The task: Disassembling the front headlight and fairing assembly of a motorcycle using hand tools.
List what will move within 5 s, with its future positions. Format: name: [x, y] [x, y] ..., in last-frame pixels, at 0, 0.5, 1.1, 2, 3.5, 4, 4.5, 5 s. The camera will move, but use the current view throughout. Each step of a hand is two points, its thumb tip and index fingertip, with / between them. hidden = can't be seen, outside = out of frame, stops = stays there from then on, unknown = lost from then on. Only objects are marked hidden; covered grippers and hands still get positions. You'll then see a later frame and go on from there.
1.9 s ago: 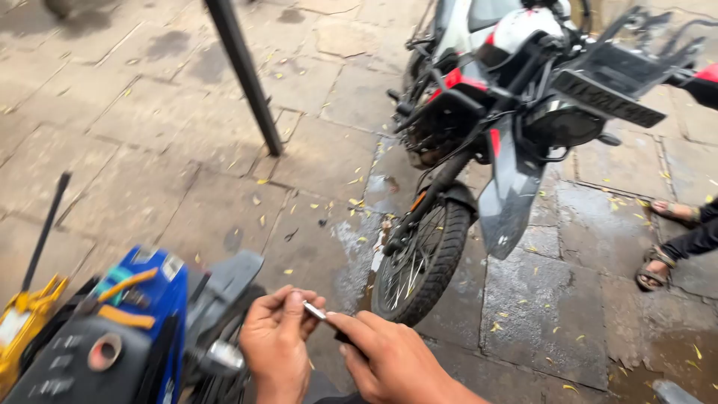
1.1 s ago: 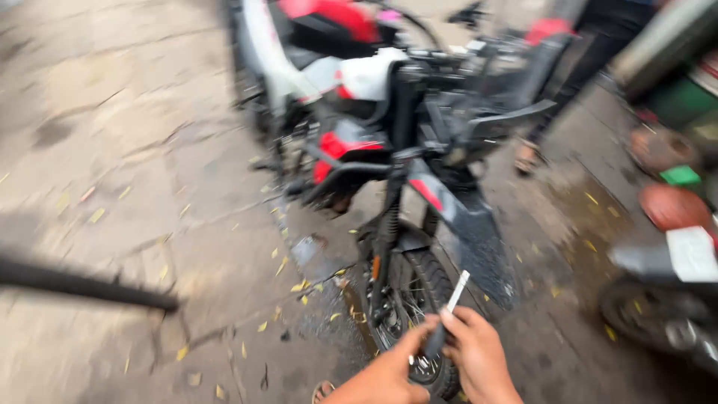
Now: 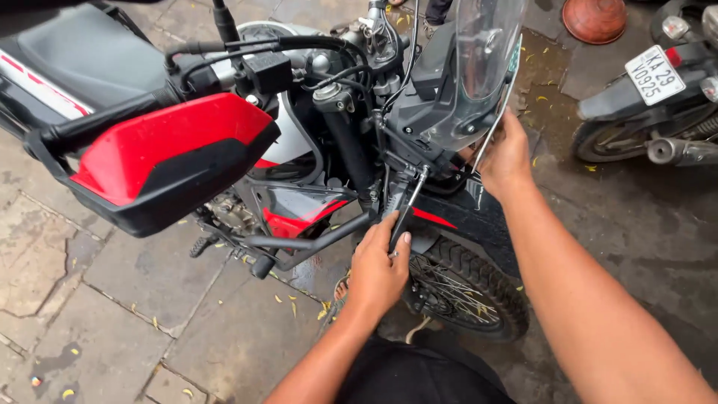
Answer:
black-handled socket driver with cross bar: [404, 215] [388, 209] [382, 221] [381, 213] [394, 202] [392, 219] [396, 224] [394, 226]
headlight assembly with clear windscreen and number plate: [469, 95] [453, 92] [453, 97] [453, 78] stops
left hand: [406, 235]/[396, 213] [388, 215]/[382, 212] [358, 227]/[377, 233] unknown
right hand: [507, 104]/[478, 108] [484, 88]/[445, 87] [484, 103]/[456, 101] [402, 186]/[395, 192] [481, 146]/[485, 134] [398, 215]/[390, 219] [389, 224]/[385, 229] [385, 225]/[388, 238]

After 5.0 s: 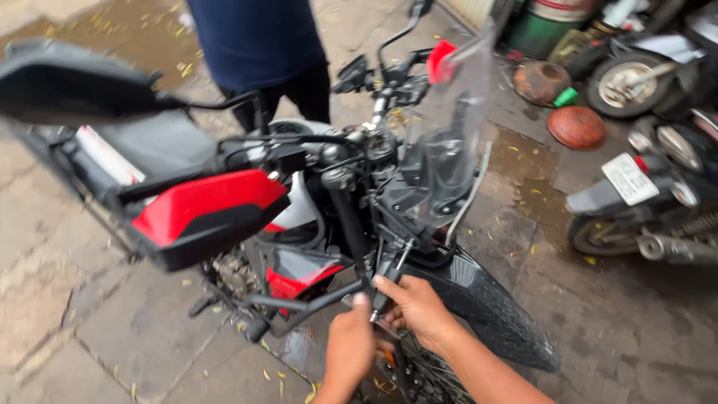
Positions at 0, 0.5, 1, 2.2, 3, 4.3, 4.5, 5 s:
black-handled socket driver with cross bar: [389, 283] [383, 269] [382, 283] [614, 399] [654, 254] [459, 146] [460, 149] [464, 140]
headlight assembly with clear windscreen and number plate: [440, 168] [440, 168] [440, 168] [440, 168] [440, 168] [440, 168] [440, 168] [438, 118]
left hand: [371, 306]/[373, 319] [374, 305]/[360, 314] [377, 324]/[355, 309] [546, 345]/[552, 357] [590, 242]/[591, 246] [447, 163]/[440, 166] [446, 167]/[439, 172] [475, 196]/[434, 200]
right hand: [380, 281]/[382, 294] [376, 275]/[379, 284] [378, 290]/[380, 294] outside/[598, 380] [687, 249]/[658, 249] [463, 129]/[461, 141] [461, 134]/[464, 143] [476, 128]/[459, 144]

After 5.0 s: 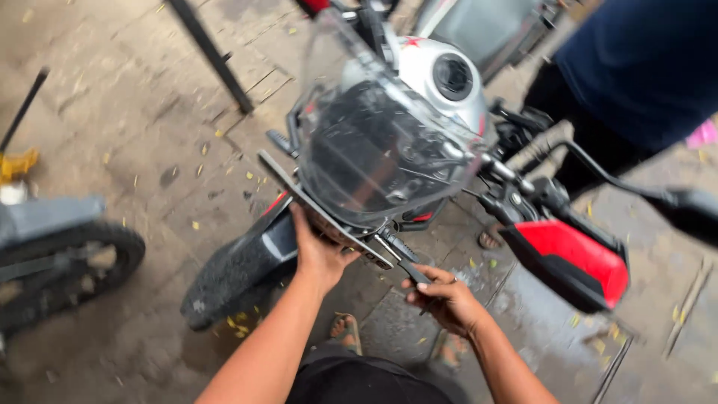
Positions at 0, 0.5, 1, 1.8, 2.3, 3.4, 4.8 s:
black-handled socket driver with cross bar: [411, 269] [420, 273] [427, 273] [427, 283] [427, 290] [430, 280] [422, 283]
headlight assembly with clear windscreen and number plate: [365, 157] [355, 162] [365, 162] [354, 226] [390, 175] [387, 169] [402, 181]
left hand: [292, 207]/[328, 204] [291, 215]/[334, 197] [298, 213]/[337, 197] [298, 215]/[294, 237] [310, 185]/[320, 185] [315, 175]/[331, 177] [318, 175]/[332, 176]
right hand: [423, 284]/[411, 267] [418, 290]/[415, 275] [423, 288]/[422, 272] [444, 258]/[445, 247] [425, 305]/[424, 278] [431, 294]/[419, 276] [421, 299]/[426, 278]

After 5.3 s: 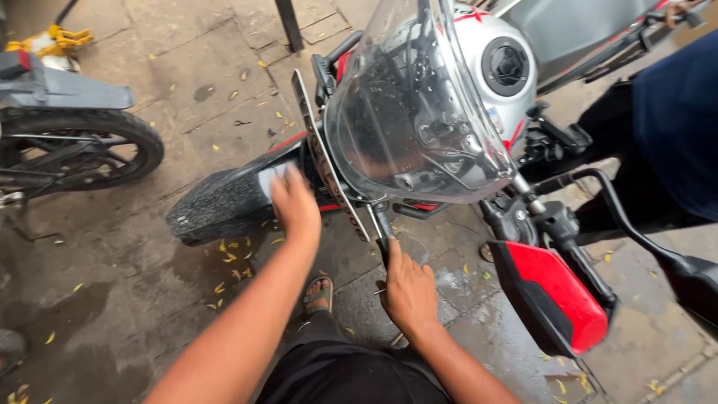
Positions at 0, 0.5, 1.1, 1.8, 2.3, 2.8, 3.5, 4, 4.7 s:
black-handled socket driver with cross bar: [385, 250] [390, 259] [388, 261] [393, 263] [393, 264] [391, 266] [388, 258] [388, 255] [392, 266]
left hand: [302, 166]/[309, 175] [384, 223]/[386, 234] [378, 223]/[383, 225] [384, 225]/[383, 227] [380, 228]/[380, 228] [378, 225]/[378, 226] [376, 219]/[377, 218] [376, 217]/[376, 219] [378, 224]/[376, 224]
right hand: [382, 283]/[393, 241] [372, 294]/[394, 297] [423, 292]/[409, 295] [417, 263]/[397, 273] [408, 266]/[395, 269] [417, 264]/[393, 272] [401, 263]/[388, 270] [400, 263]/[397, 269] [406, 264]/[402, 266]

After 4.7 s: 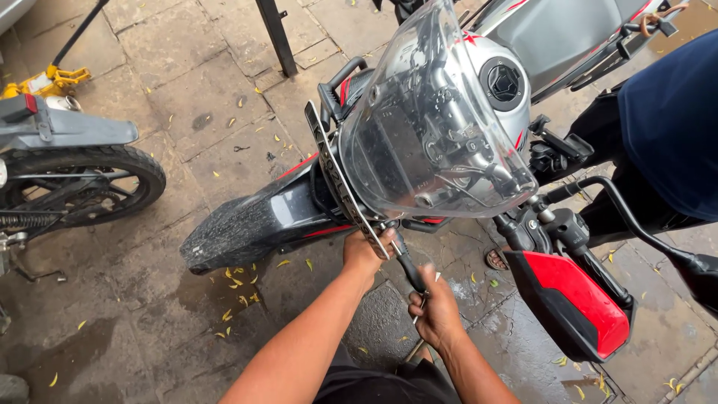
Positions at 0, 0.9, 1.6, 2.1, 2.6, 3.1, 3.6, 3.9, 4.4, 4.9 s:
black-handled socket driver with cross bar: [411, 272] [407, 257] [414, 265] [410, 254] [407, 258] [403, 263] [404, 272] [402, 265] [405, 264] [405, 276]
left hand: [393, 231]/[391, 231] [396, 220]/[394, 223] [395, 217]/[397, 224] [390, 215]/[387, 214] [389, 219]/[387, 220] [381, 220]/[383, 217] [377, 223]/[382, 219] [379, 220]/[381, 220] [377, 221]/[386, 220] [361, 232]/[374, 232]
right hand: [424, 269]/[419, 271] [416, 264]/[417, 264] [425, 264]/[421, 267] [416, 267]/[420, 256] [412, 267]/[414, 263] [409, 262]/[400, 266] [409, 261]/[403, 257] [405, 265]/[400, 257] [404, 271]/[403, 264] [406, 285]/[406, 278]

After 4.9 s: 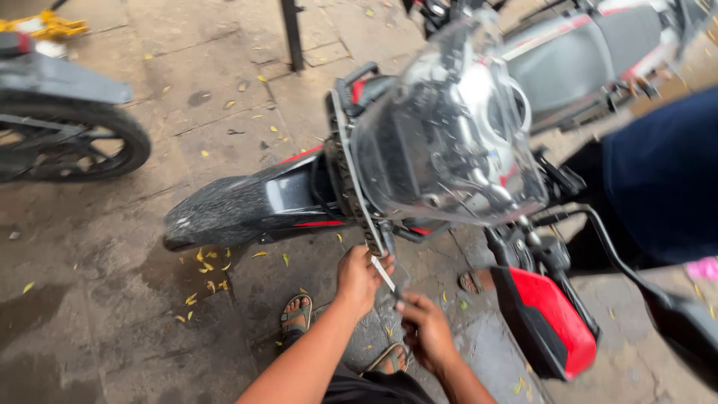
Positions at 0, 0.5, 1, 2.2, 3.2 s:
black-handled socket driver with cross bar: [398, 297] [265, 283] [137, 269] outside outside
long silver bolt: hidden [218, 329] hidden outside outside
left hand: [362, 247]/[375, 249] [215, 331]/[224, 331] [150, 302]/[163, 299] outside outside

